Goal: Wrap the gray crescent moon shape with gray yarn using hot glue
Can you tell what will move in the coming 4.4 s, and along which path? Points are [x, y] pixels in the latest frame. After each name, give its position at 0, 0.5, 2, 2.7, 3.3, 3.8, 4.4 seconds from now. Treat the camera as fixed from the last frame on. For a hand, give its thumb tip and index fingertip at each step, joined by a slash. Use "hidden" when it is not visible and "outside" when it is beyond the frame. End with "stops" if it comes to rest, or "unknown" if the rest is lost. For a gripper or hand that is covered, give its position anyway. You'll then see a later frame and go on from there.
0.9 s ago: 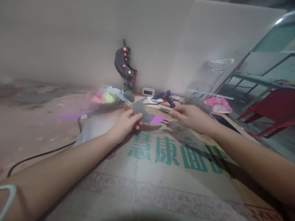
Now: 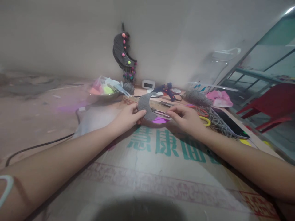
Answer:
gray yarn-wrapped crescent with purple tip: [144, 107] [147, 109] [147, 105] [148, 105] [146, 106] [147, 108] [150, 110]
left hand: [148, 111]/[145, 113] [149, 114]/[148, 116] [150, 120]/[152, 110] [149, 120]/[153, 107] [148, 109]/[149, 99] [147, 111]/[149, 102] [150, 113]/[152, 104]
right hand: [167, 112]/[165, 115] [164, 114]/[164, 117] [162, 117]/[165, 124] [162, 117]/[165, 124] [164, 116]/[162, 114] [162, 120]/[159, 117] [160, 122]/[160, 124]

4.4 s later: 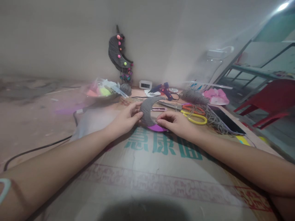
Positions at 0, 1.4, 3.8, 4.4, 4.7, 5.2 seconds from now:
gray yarn-wrapped crescent with purple tip: [146, 110] [141, 109] [136, 104] stops
gray yarn skein: [194, 96] [194, 96] [185, 99] stops
gray yarn strand: hidden [153, 128] [164, 145] [164, 145] [165, 145] [162, 145]
left hand: [146, 113]/[148, 104] [142, 108]/[141, 110] [138, 105]/[135, 115] stops
right hand: [157, 121]/[157, 124] [156, 129]/[159, 130] [198, 102]/[192, 103] [187, 104]/[185, 106] [194, 95]/[189, 98] [196, 105]/[186, 104]

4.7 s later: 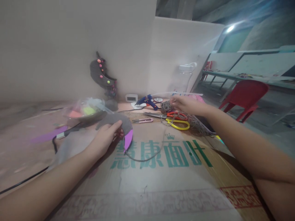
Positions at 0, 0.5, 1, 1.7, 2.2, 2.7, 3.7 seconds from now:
blue hot glue gun: [148, 101] [148, 101] [148, 101] [148, 101] [148, 101] [150, 98] [158, 89]
gray yarn skein: [167, 107] [167, 107] [169, 107] [168, 107] [173, 104] hidden hidden
right hand: [173, 104]/[171, 106] [179, 112]/[171, 112] [179, 107]/[179, 110] [175, 109]/[167, 98] [178, 103]/[176, 97] unknown

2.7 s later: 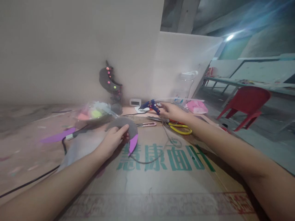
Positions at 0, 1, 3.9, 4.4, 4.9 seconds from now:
blue hot glue gun: [154, 103] [160, 96] [155, 137] [156, 135] [159, 120]

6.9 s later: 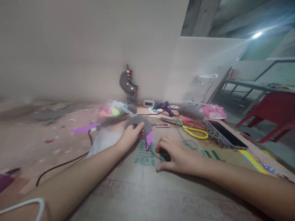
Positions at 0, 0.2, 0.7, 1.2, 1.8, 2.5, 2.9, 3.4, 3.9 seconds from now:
gray yarn-wrapped crescent with purple tip: [143, 122] [143, 121] [144, 122] [144, 122] [145, 122] [146, 124] [147, 125] [150, 127] [156, 127]
gray yarn strand: [156, 155] [154, 157] [154, 159] [158, 146] [156, 139] [158, 140] [158, 140] [162, 136] [165, 142]
left hand: [145, 123]/[143, 131] [146, 123]/[143, 132] [145, 124]/[142, 133] [146, 124]/[142, 132] [147, 125]/[144, 133] [149, 127]/[146, 135] [149, 129]/[147, 137] [153, 130]/[149, 141] [160, 142]/[155, 140]
right hand: [155, 165]/[160, 154] [158, 154]/[160, 158] [156, 161]/[158, 152] [165, 143]/[161, 142] [163, 139]/[162, 134] [160, 139]/[160, 141] [160, 139]/[161, 141] [163, 135]/[158, 139] [162, 133]/[164, 141]

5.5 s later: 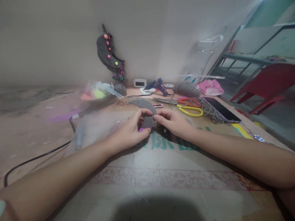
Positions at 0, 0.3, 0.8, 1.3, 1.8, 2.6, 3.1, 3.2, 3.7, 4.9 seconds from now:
gray yarn-wrapped crescent with purple tip: [147, 107] [147, 107] [144, 104] [146, 106] [147, 105] [148, 105] [149, 104] [149, 104] [144, 101] [143, 103]
gray yarn strand: [154, 124] [154, 124] [151, 122] hidden hidden hidden hidden hidden [153, 116] [155, 118]
left hand: [149, 129]/[151, 116] [149, 128]/[151, 116] [147, 122]/[147, 110] [149, 127]/[151, 115] [149, 128]/[151, 115] [149, 127]/[151, 111] [149, 123]/[150, 114] [150, 124]/[150, 114] [149, 121]/[148, 111] [149, 121]/[148, 111]
right hand: [153, 117]/[156, 123] [153, 117]/[155, 122] [152, 121]/[153, 124] [153, 118]/[155, 123] [152, 120]/[157, 125] [153, 116]/[159, 122] [154, 114]/[160, 121] [154, 114]/[159, 121] [154, 114]/[150, 115] [158, 107]/[153, 111]

